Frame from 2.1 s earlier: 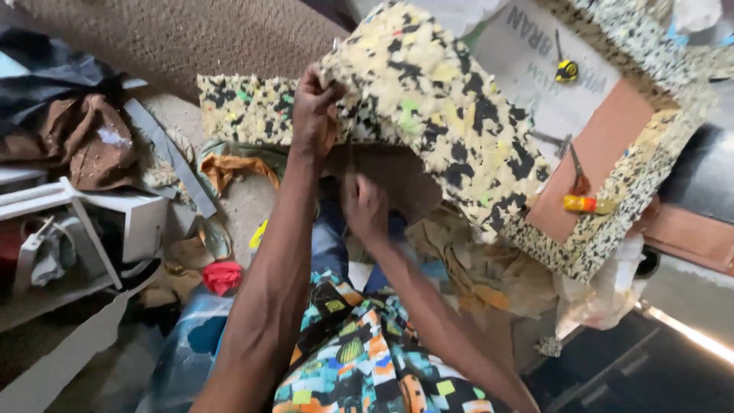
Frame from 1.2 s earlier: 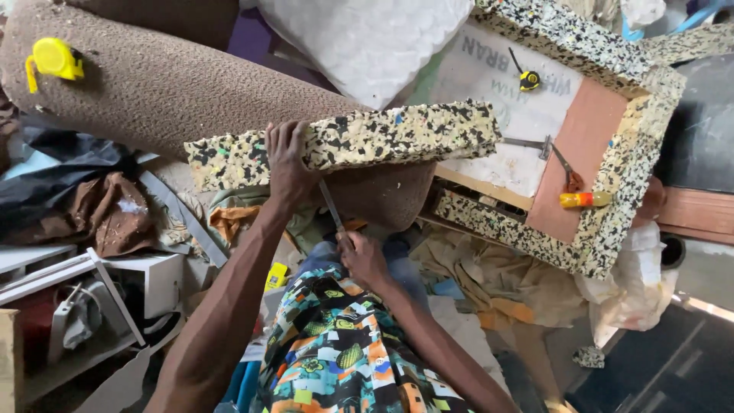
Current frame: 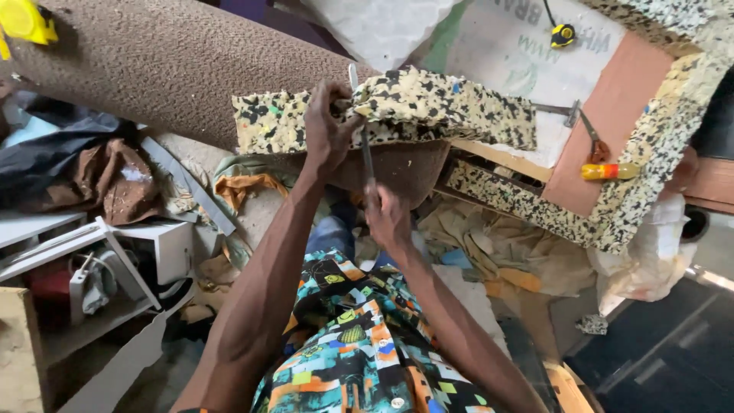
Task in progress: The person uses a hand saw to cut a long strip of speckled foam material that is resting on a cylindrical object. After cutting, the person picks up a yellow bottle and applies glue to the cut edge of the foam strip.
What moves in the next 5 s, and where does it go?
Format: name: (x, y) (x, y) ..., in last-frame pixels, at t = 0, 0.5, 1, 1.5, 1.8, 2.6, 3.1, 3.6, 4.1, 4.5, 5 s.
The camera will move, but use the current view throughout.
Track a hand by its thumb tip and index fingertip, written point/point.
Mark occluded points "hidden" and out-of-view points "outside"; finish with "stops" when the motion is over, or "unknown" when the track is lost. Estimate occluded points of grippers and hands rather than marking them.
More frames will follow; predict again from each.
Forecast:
long speckled foam strip: (384, 120) (384, 127) (376, 127) (367, 131) (366, 122) (375, 119) (382, 120) (379, 118) (368, 120) (350, 117) (342, 121)
hand saw blade: (366, 149) (363, 170) (354, 176) (345, 180) (339, 161) (330, 186) (339, 190) (352, 173) (327, 140) (317, 131) (309, 163)
left hand: (364, 117)/(349, 96) (356, 112)/(336, 102) (345, 108)/(322, 93) (334, 101)/(309, 87) (328, 91)/(308, 88) (333, 96)/(315, 66) (340, 147)/(318, 85) (339, 117)/(324, 97) (328, 108)/(303, 92) (314, 96)/(289, 93) (298, 90)/(271, 88)
right hand: (372, 185)/(370, 217) (367, 210)/(367, 231) (357, 217)/(358, 236) (345, 212)/(345, 232) (341, 187)/(343, 206) (332, 235)/(333, 253) (343, 234)/(341, 253) (358, 228)/(353, 250) (332, 175)/(330, 192) (322, 170)/(328, 184) (310, 194)/(314, 217)

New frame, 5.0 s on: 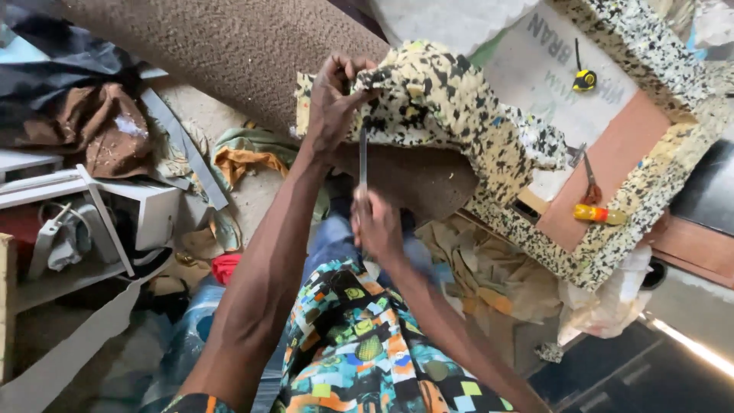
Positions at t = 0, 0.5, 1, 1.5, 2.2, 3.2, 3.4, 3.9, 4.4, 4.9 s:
long speckled foam strip: (413, 124) (404, 127) (391, 128) (438, 127) (454, 121) (441, 118) (442, 113) (426, 97) (442, 115) (450, 113)
hand saw blade: (362, 158) (354, 168) (346, 169) (351, 185) (395, 166) (384, 163) (375, 134) (363, 160) (373, 196) (378, 176)
left hand: (374, 82)/(350, 75) (363, 81)/(336, 71) (343, 72)/(324, 57) (363, 149)/(336, 70) (396, 128)/(392, 88) (375, 113)/(384, 88) (371, 111)/(379, 83) (370, 98)/(362, 69) (385, 141)/(384, 96) (395, 129)/(380, 95)
right hand: (359, 190)/(354, 214) (350, 211)/(347, 232) (341, 209)/(339, 235) (351, 217)/(346, 236) (397, 195)/(385, 217) (382, 197)/(381, 217) (376, 187)/(377, 182) (365, 202)/(369, 214) (379, 229)/(375, 252) (381, 204)/(378, 212)

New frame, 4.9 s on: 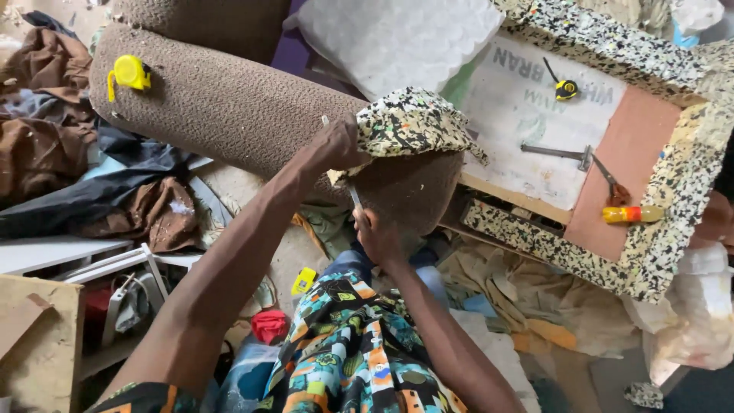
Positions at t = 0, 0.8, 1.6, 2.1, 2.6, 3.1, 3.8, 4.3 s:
long speckled foam strip: (411, 132) (406, 130) (406, 128) (403, 123) (403, 128) (393, 124) (369, 135) (397, 121)
thin speckled foam offcut: hidden hidden hidden hidden hidden hidden (421, 120) (537, 76)
hand saw blade: (352, 193) (359, 205) (346, 183) (343, 187) (346, 203) (328, 228) (437, 241) (456, 256)
left hand: (366, 154)/(348, 129) (370, 155)/(359, 137) (365, 144)/(364, 141) (357, 133)/(349, 130) (369, 144)/(361, 147) (368, 143)/(357, 139) (422, 163)/(391, 128) (543, 123)/(495, 50)
right hand: (359, 217)/(358, 224) (356, 226)/(362, 241) (340, 195)/(345, 221) (336, 212)/(338, 228) (337, 218)/(336, 237) (333, 253)/(335, 266) (457, 288)/(453, 284) (483, 302)/(472, 307)

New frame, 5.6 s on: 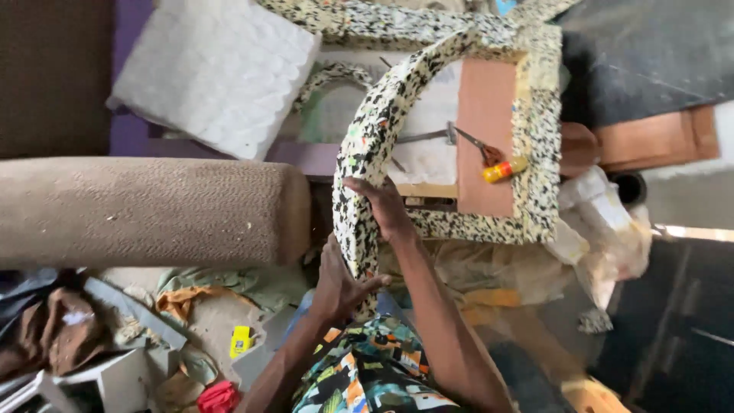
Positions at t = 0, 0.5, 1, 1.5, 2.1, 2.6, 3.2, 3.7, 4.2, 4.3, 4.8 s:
long speckled foam strip: (367, 149) (351, 200) (427, 247) (423, 250) (423, 230) (411, 201) (419, 185) (442, 187) (440, 196) stops
yellow glue bottle: (502, 171) (502, 171) (502, 171) (502, 171) (497, 157) (480, 163) (470, 161) (480, 127) (493, 125) (492, 162) (479, 183)
left hand: (387, 279)/(329, 235) (363, 260)/(357, 244) (389, 263)/(388, 260) (425, 274)/(422, 258) (426, 245)/(424, 240) (406, 216)/(411, 206) (412, 218)/(409, 215) (432, 232)/(436, 229) (429, 241)/(431, 239) (424, 247)/(423, 239) (421, 219)/(418, 217)
right hand: (356, 181)/(375, 171) (398, 274)/(421, 218) (455, 303)/(465, 256) (487, 214)/(486, 207) (495, 174)/(502, 158) (471, 171)/(478, 156) (460, 162)/(475, 143) (481, 126)/(492, 112) (490, 130)/(510, 116) (489, 161)/(507, 143) (477, 179)/(488, 162)

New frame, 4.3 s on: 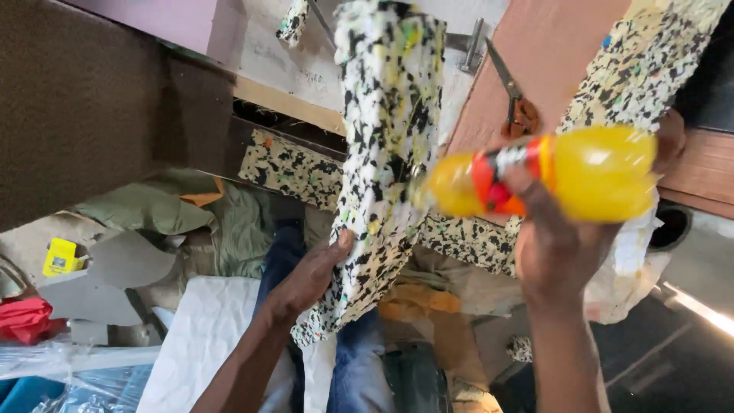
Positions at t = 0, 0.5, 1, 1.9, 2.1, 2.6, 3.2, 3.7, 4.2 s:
long speckled foam strip: (384, 178) (380, 182) (374, 229) (405, 252) (413, 250) (410, 246) (399, 241) (376, 259) (380, 247)
yellow glue bottle: (539, 178) (478, 220) (496, 241) (506, 228) (535, 189) (514, 176) (511, 256) (478, 243) (480, 238)
left hand: (333, 259)/(345, 234) (336, 220)/(344, 199) (333, 136)/(339, 141) (379, 300)/(378, 272) (379, 286)/(383, 264) (369, 280)/(376, 257) (346, 289)/(369, 250) (349, 228)/(361, 204) (351, 192)/(352, 181)
right hand: (531, 170)/(608, 142) (480, 207)/(530, 174) (473, 240)/(508, 213) (577, 235)/(496, 200) (623, 192)/(531, 160) (591, 194)/(505, 178) (583, 265)/(512, 227) (550, 245)/(472, 207) (543, 266)/(469, 223)

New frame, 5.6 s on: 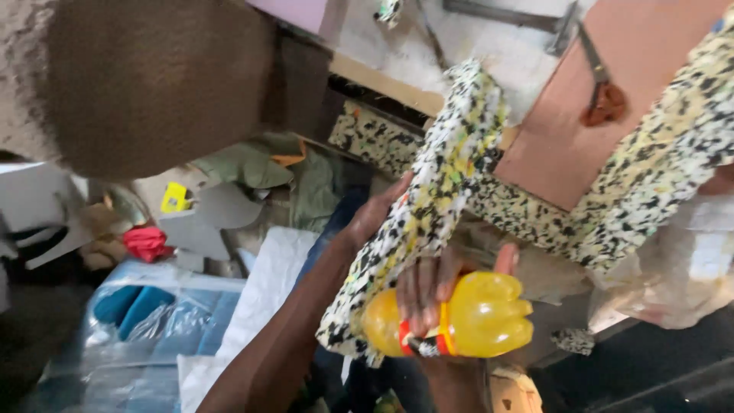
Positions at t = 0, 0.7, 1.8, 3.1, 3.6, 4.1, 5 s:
long speckled foam strip: (419, 206) (414, 208) (398, 221) (385, 228) (429, 150) (571, 106) (557, 95)
yellow glue bottle: (447, 319) (492, 324) (535, 138) (451, 291) (565, 249) (585, 295) (632, 299)
left hand: (401, 176)/(408, 171) (384, 160)/(399, 166) (375, 192)/(381, 176) (358, 232)/(370, 194) (399, 163)/(404, 146) (556, 65)/(540, 47) (441, 230)/(454, 182)
right hand: (532, 243)/(455, 285) (564, 275)/(493, 286) (582, 154)/(544, 133) (514, 291)/(469, 265) (627, 248)/(575, 224) (628, 288)/(587, 266) (681, 292)/(633, 265)

